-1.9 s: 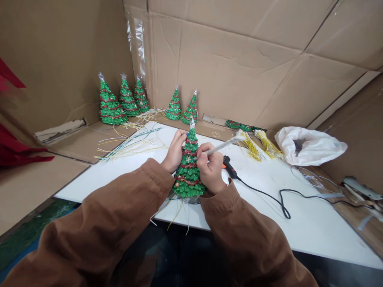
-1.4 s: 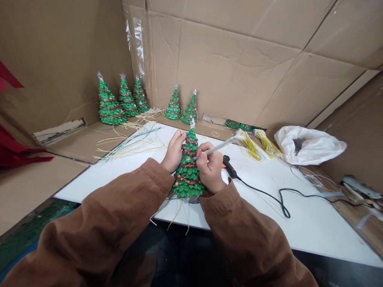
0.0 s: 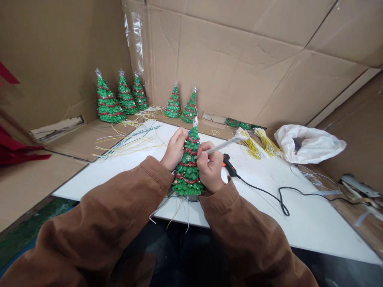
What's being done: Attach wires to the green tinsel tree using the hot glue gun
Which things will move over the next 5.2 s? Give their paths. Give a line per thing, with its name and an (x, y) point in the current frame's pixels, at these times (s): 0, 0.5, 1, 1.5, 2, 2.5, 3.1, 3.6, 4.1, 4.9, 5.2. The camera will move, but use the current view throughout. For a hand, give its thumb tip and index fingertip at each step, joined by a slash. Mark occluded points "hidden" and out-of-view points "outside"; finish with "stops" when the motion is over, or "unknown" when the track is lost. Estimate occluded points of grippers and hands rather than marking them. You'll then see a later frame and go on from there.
left hand: (189, 131)/(187, 139) (189, 130)/(187, 140) (190, 129)/(186, 140) (188, 128)/(186, 141) (187, 129)/(186, 138) (186, 128)/(186, 137) (181, 128)/(184, 135) (181, 128)/(184, 136) (185, 128)/(186, 141) (181, 127)/(185, 143) (180, 127)/(185, 142)

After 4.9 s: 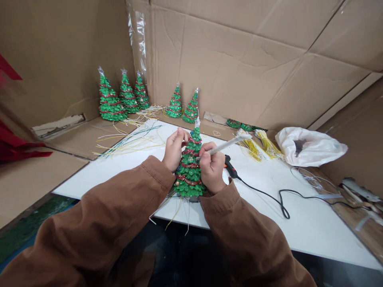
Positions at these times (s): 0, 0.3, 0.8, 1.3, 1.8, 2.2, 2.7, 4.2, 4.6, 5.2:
long translucent glue stick: (224, 146) (224, 146) (224, 146) (224, 146) (225, 146) (224, 146) (225, 146) (225, 146) (225, 146) (240, 149)
left hand: (183, 127)/(187, 143) (182, 127)/(186, 142) (190, 131)/(188, 141) (190, 130)/(189, 139) (187, 137)/(188, 136) (184, 136)/(183, 138) (186, 140)/(184, 139) (185, 140)/(184, 137) (187, 134)/(182, 128) (201, 138)/(198, 136)
right hand: (202, 153)/(200, 158) (203, 153)/(200, 159) (202, 153)/(199, 158) (203, 152)/(200, 159) (203, 153)/(199, 158) (203, 153)/(199, 159) (203, 152)/(199, 159) (203, 153)/(200, 159) (203, 152)/(199, 159) (218, 150)/(210, 153)

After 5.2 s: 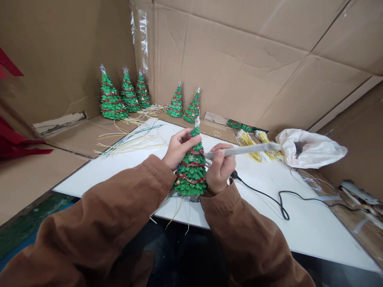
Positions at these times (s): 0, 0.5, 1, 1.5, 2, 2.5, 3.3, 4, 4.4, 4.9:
green tinsel Christmas tree: (192, 166) (190, 163) (180, 166) (189, 154) (186, 163) (189, 160) (192, 164) stops
long translucent glue stick: (242, 150) (204, 159) hidden hidden hidden hidden hidden hidden hidden hidden
thin yellow wire: hidden hidden hidden hidden hidden hidden (203, 161) (225, 154) (226, 152) (234, 158)
left hand: (203, 138)/(200, 136) (195, 135)/(199, 133) (178, 120)/(189, 130) (188, 122)/(194, 134) (190, 128)/(196, 140) (157, 137)/(155, 134) (199, 160)/(195, 155) (202, 153)/(201, 152) (203, 153)/(201, 153) (203, 144)/(204, 147)
right hand: (220, 150)/(212, 153) (202, 160)/(206, 169) (180, 181)/(178, 158) (179, 168)/(196, 152) (179, 168)/(191, 146) (186, 162)/(190, 145) (194, 164)/(200, 169) (223, 150)/(215, 149) (217, 150)/(213, 152) (213, 156)/(206, 158)

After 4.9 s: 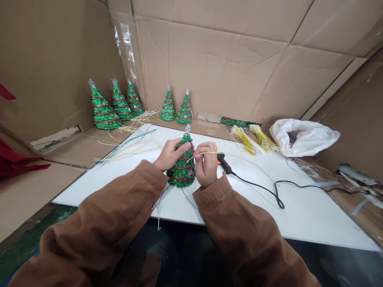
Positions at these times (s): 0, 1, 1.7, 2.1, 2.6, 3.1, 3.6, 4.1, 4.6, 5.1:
green tinsel Christmas tree: (183, 163) (182, 164) (182, 164) (179, 161) (181, 162) (181, 161) (178, 157) (176, 156) (179, 163) (180, 165)
thin yellow wire: (220, 154) (224, 164) (221, 159) (205, 156) (204, 158) (200, 150) (194, 167) hidden hidden hidden
left hand: (191, 144)/(194, 147) (187, 136)/(193, 149) (188, 136)/(191, 147) (181, 130)/(185, 142) (185, 133)/(187, 145) (185, 133)/(187, 144) (184, 140)/(185, 143) (181, 137)/(184, 142) (185, 133)/(186, 146) (184, 132)/(186, 146)
right hand: (199, 154)/(194, 157) (191, 157)/(188, 158) (194, 155)/(190, 156) (181, 159)/(183, 151) (188, 155)/(186, 152) (197, 152)/(191, 152) (192, 162)/(185, 164) (187, 161)/(180, 156) (190, 156)/(182, 152) (189, 152)/(187, 150)

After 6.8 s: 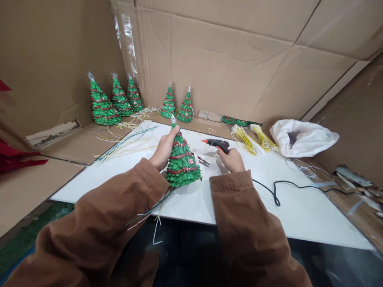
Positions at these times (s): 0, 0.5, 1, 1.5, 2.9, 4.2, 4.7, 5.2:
black and orange hot glue gun: (219, 145) (214, 144) (211, 146) (212, 146) (224, 138) (221, 156) stops
right hand: (218, 150)/(224, 153) (212, 149)/(220, 143) (212, 148)/(215, 145) (213, 149)/(216, 145) (222, 143)/(230, 145) (191, 154)/(182, 150) stops

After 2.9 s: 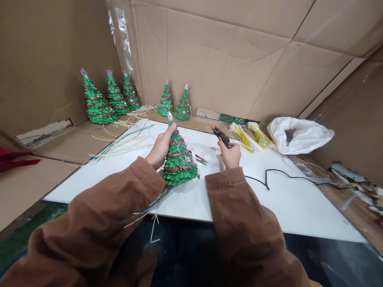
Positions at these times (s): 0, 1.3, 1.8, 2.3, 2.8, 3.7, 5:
black and orange hot glue gun: (221, 136) (218, 154) stops
right hand: (219, 141)/(228, 143) (187, 152)/(178, 148) (187, 154)/(178, 149) (187, 154)/(179, 149) (187, 153)/(180, 152) stops

